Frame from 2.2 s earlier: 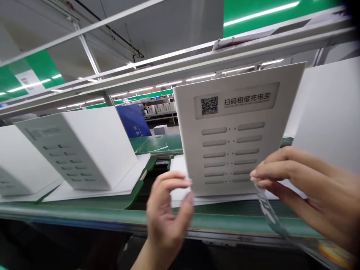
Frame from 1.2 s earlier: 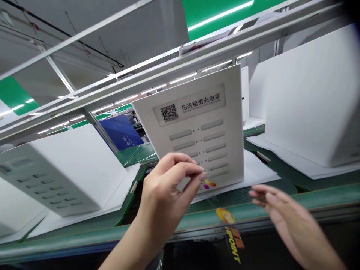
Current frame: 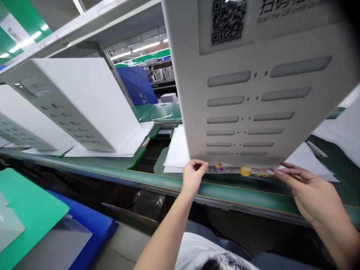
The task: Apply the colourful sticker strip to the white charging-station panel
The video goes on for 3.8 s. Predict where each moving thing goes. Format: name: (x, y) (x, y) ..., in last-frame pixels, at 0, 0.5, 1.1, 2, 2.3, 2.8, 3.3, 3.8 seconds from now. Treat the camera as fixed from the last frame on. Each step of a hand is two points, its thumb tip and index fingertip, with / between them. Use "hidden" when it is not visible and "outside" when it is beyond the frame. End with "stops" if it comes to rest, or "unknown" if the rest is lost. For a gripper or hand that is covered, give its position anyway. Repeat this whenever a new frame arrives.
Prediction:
colourful logo sticker strip: (239, 170) (236, 165) (235, 163) stops

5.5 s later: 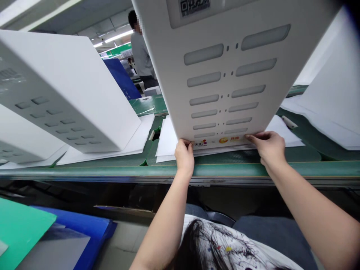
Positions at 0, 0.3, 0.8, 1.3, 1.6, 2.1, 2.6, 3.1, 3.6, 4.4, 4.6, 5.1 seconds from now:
left hand: (191, 142)/(190, 145) (189, 143)/(187, 145) (181, 147)/(179, 147) (184, 148)/(179, 137) (184, 149)/(179, 138) (185, 148)/(181, 140) (185, 146)/(181, 141) (185, 149)/(180, 137) stops

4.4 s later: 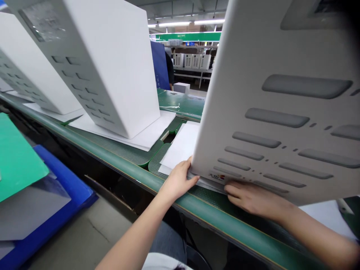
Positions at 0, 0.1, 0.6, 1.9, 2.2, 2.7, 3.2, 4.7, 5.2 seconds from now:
right hand: (235, 198)/(238, 202) (238, 200)/(237, 201) (242, 193)/(232, 191) (226, 181)/(228, 180) (221, 179)/(226, 177) (224, 179)/(225, 175) (212, 176)/(214, 171) (220, 181)/(218, 175) (222, 183)/(220, 176)

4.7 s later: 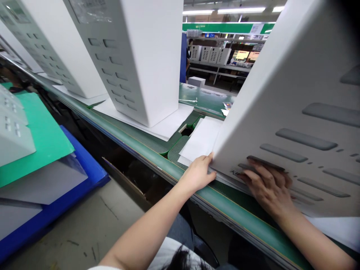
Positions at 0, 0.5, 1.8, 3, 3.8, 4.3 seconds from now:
left hand: (215, 173)/(214, 153) (214, 173)/(214, 154) (215, 171)/(214, 152) (219, 175)/(231, 166) (229, 170)/(231, 166) (232, 166)/(232, 168)
right hand: (245, 177)/(245, 171) (247, 179)/(246, 173) (237, 174)/(242, 167) (247, 191)/(236, 182) (254, 213)/(242, 205) (252, 211)/(242, 206)

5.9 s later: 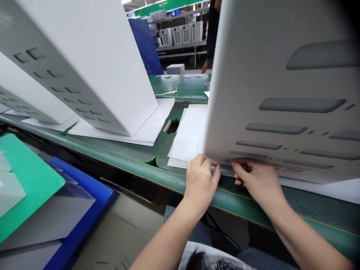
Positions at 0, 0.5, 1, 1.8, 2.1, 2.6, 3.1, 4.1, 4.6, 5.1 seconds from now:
clear transfer film strip: hidden hidden hidden hidden (250, 175) (267, 180) (274, 185) (343, 217) hidden hidden
left hand: (215, 167)/(216, 167) (215, 168)/(216, 168) (215, 168)/(216, 168) (216, 168)/(216, 168) (215, 168)/(216, 169) (215, 167)/(216, 168) (216, 167)/(217, 168) (227, 171)/(227, 172) (357, 235)/outside outside
right hand: (231, 162)/(230, 170) (235, 165)/(232, 169) (239, 167)/(236, 170) (245, 169)/(242, 173) (254, 176)/(253, 180) (274, 183)/(271, 188) (285, 186)/(282, 192) outside unknown

